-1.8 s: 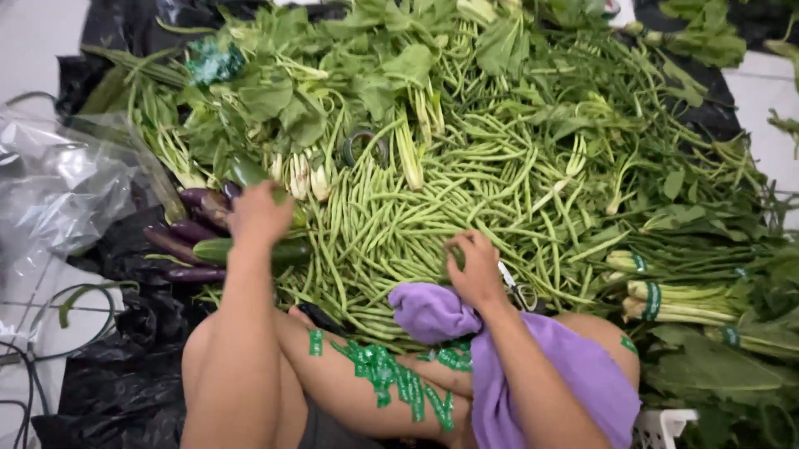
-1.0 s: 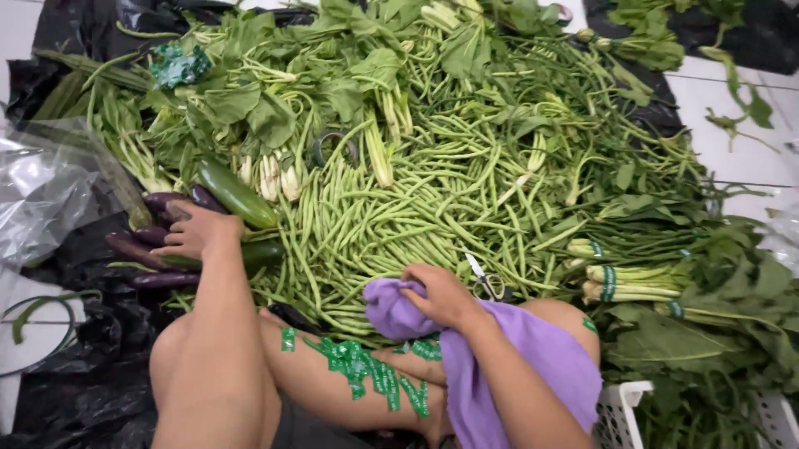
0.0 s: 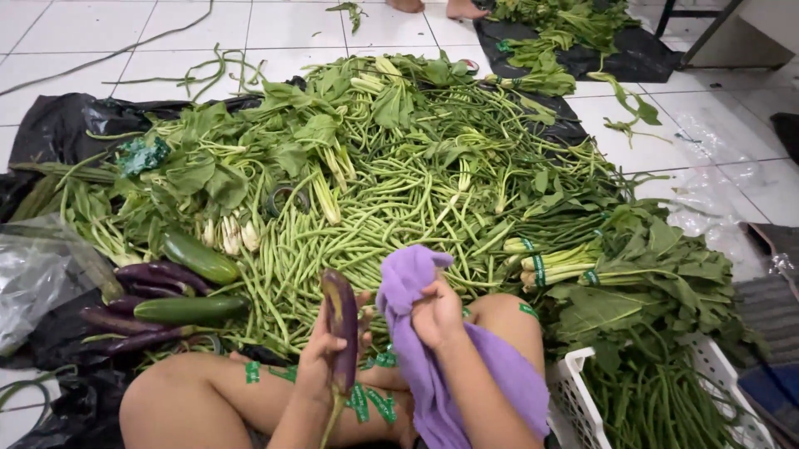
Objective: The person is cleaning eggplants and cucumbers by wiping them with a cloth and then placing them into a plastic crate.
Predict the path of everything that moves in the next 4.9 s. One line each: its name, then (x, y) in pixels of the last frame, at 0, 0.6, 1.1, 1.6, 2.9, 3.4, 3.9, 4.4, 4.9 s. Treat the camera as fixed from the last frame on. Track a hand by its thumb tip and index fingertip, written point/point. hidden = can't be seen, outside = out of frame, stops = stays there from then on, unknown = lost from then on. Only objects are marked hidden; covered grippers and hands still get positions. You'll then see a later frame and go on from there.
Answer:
purple eggplant with brown scarring: (342, 327) (347, 312) (335, 311) (344, 314) (357, 336) (332, 283) (367, 328) (374, 361) (375, 356)
purple cloth: (439, 343) (432, 350) (429, 351) (427, 346) (444, 361) (437, 354) (439, 370) (430, 362) (427, 363)
left hand: (339, 347)/(340, 287) (364, 315)/(358, 302) (358, 308)/(341, 303) (360, 306)/(350, 302) (339, 282)/(366, 279) (307, 289)/(327, 269) (392, 322)/(388, 301) (376, 328)/(382, 306) (382, 305)/(364, 293)
right hand: (425, 288)/(413, 259) (369, 314)/(387, 264) (386, 308)/(390, 279) (426, 267)/(417, 272) (374, 330)/(362, 297) (354, 344)/(333, 338) (391, 275)/(384, 290) (395, 274)/(390, 294) (392, 273)/(394, 302)

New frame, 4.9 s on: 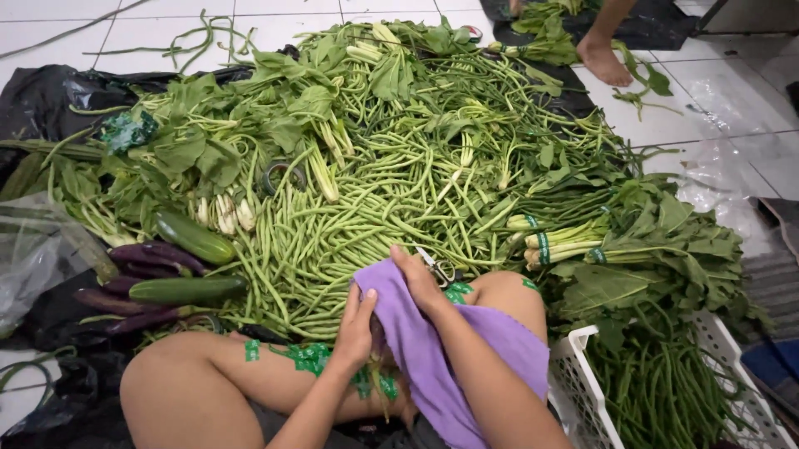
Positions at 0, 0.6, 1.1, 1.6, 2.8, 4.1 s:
purple eggplant with brown scarring: (376, 334) (370, 335) (370, 333) (375, 330) (386, 300) (357, 304)
purple cloth: (427, 339) (423, 339) (422, 337) (425, 335) (445, 347) (455, 340)
left hand: (382, 282)/(364, 270) (378, 287)/(360, 270) (375, 289)/(367, 275) (378, 291)/(370, 277) (402, 312)/(382, 267) (338, 284)/(352, 277)
right hand: (392, 250)/(395, 279) (391, 250)/(390, 272) (390, 247)/(391, 278) (395, 244)/(393, 268) (380, 261)/(384, 239) (364, 287)/(348, 262)

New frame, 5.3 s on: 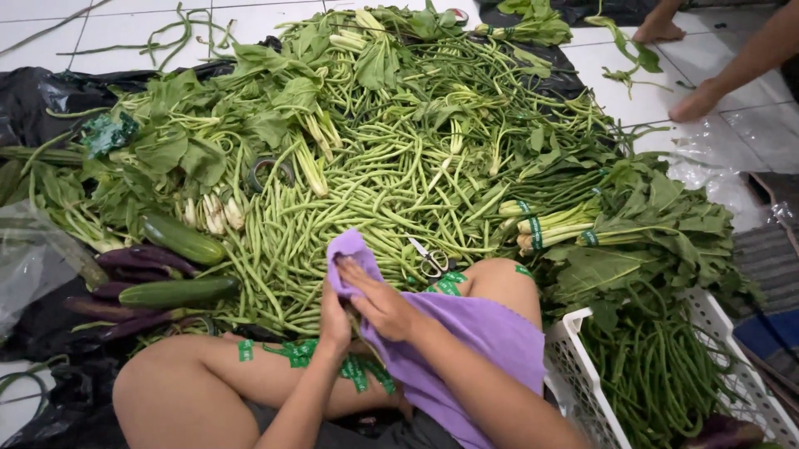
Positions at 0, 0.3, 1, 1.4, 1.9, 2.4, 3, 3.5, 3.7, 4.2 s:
purple eggplant with brown scarring: (353, 312) (350, 292) (349, 295) (343, 310) (326, 270) (348, 273) (346, 278) (354, 286) (338, 291) (354, 285)
purple cloth: (449, 331) (432, 346) (443, 334) (439, 327) (435, 325) (439, 331) stops
left hand: (330, 277)/(345, 264) (337, 278)/(352, 264) (329, 271)/(349, 274) (323, 267)/(331, 259) (312, 261)/(326, 262) (341, 274)/(344, 257) (340, 271)/(344, 253) (345, 282)/(352, 261) (325, 278)/(332, 258) (342, 281)/(345, 264)
right hand: (351, 296)/(336, 268) (360, 274)/(353, 247) (350, 277)/(340, 252) (347, 300)/(339, 274) (341, 296)/(330, 267) (365, 264)/(361, 233) (360, 267)/(356, 237) (365, 258)/(358, 231) (349, 294)/(338, 263) (365, 261)/(360, 234)

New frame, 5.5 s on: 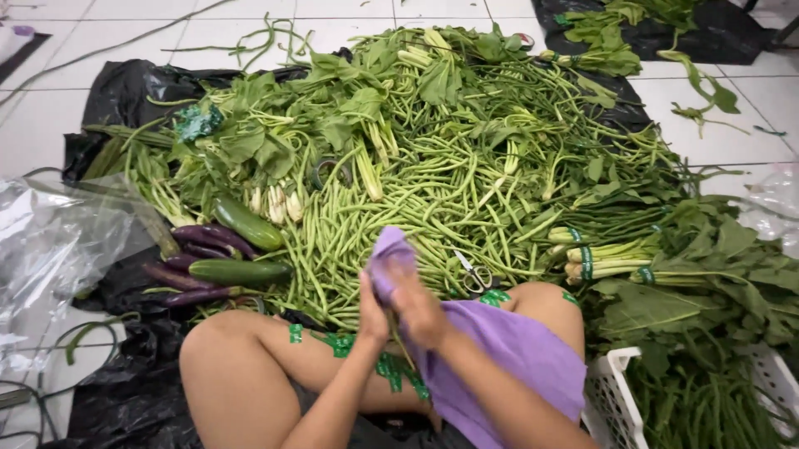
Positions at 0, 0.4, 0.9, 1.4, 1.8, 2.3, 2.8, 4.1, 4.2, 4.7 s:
purple eggplant with brown scarring: (387, 306) (406, 308) (380, 315) (390, 297) (382, 305) (411, 310) (406, 301) (378, 291) (367, 300) (391, 297)
purple cloth: (481, 343) (476, 354) (474, 344) (484, 351) (479, 345) (471, 352) (472, 349) (449, 344) (450, 337) (454, 342)
left hand: (361, 272)/(382, 254) (387, 297)/(407, 280) (349, 268)/(366, 256) (367, 283)/(389, 269) (354, 274)/(381, 264) (408, 309)/(411, 286) (398, 300)/(403, 280) (379, 289)/(374, 265) (362, 277)/(361, 258) (406, 319)/(391, 273)
right hand: (395, 289)/(385, 265) (418, 259)/(404, 261) (377, 297)/(361, 282) (396, 272)/(394, 251) (386, 286)/(375, 268) (429, 252)/(414, 264) (434, 246)/(419, 266) (391, 265)/(388, 238) (370, 284)/(365, 248) (402, 249)/(383, 256)

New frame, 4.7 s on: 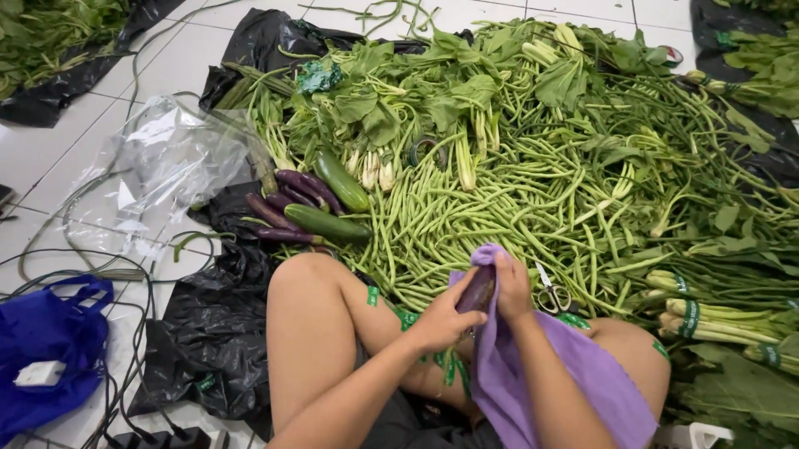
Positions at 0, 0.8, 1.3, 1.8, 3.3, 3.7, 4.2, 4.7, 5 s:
purple eggplant with brown scarring: (476, 296) (509, 291) (495, 293) (460, 257) (510, 310) (457, 333) (448, 312) (478, 318) (474, 304)
purple cloth: (531, 362) (530, 361) (544, 364) (558, 366) (548, 347) (561, 382) (540, 382) (539, 379) (541, 373)
left hand: (487, 323)/(481, 271) (505, 328)/(519, 275) (506, 333)/(489, 262) (461, 279)/(452, 251) (500, 308)/(499, 289) (469, 304)/(472, 336) (454, 283)/(460, 271) (478, 298)/(489, 292) (468, 287)/(481, 284)
right hand: (499, 250)/(475, 252) (546, 257)/(539, 262) (511, 272)/(493, 259) (472, 281)/(473, 251) (601, 262)/(556, 271) (478, 301)/(483, 281) (461, 300)/(479, 261) (525, 265)/(515, 256) (517, 262)/(516, 256)

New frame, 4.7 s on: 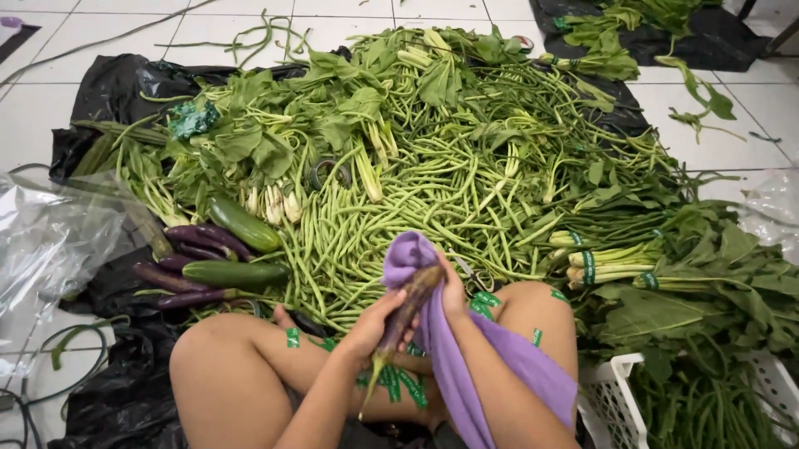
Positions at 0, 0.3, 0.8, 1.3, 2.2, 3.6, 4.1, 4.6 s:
purple eggplant with brown scarring: (404, 312) (398, 300) (388, 316) (397, 325) (382, 325) (379, 320) (388, 296) (362, 302)
purple cloth: (468, 349) (469, 343) (477, 345) (469, 350) (467, 354) (467, 357) (442, 325) (431, 322)
left hand: (399, 293)/(409, 286) (388, 287)/(400, 281) (382, 286)/(392, 282) (382, 283)/(408, 273) (374, 291)/(371, 284) (347, 283)/(382, 288) (349, 283)/(393, 274) (346, 276)/(376, 292)
right hand: (432, 253)/(423, 247) (424, 251)/(423, 247) (393, 275)/(393, 258) (404, 272)/(401, 241) (377, 299)/(357, 287) (369, 286)/(364, 287) (442, 244)/(440, 241) (374, 277)/(364, 262)

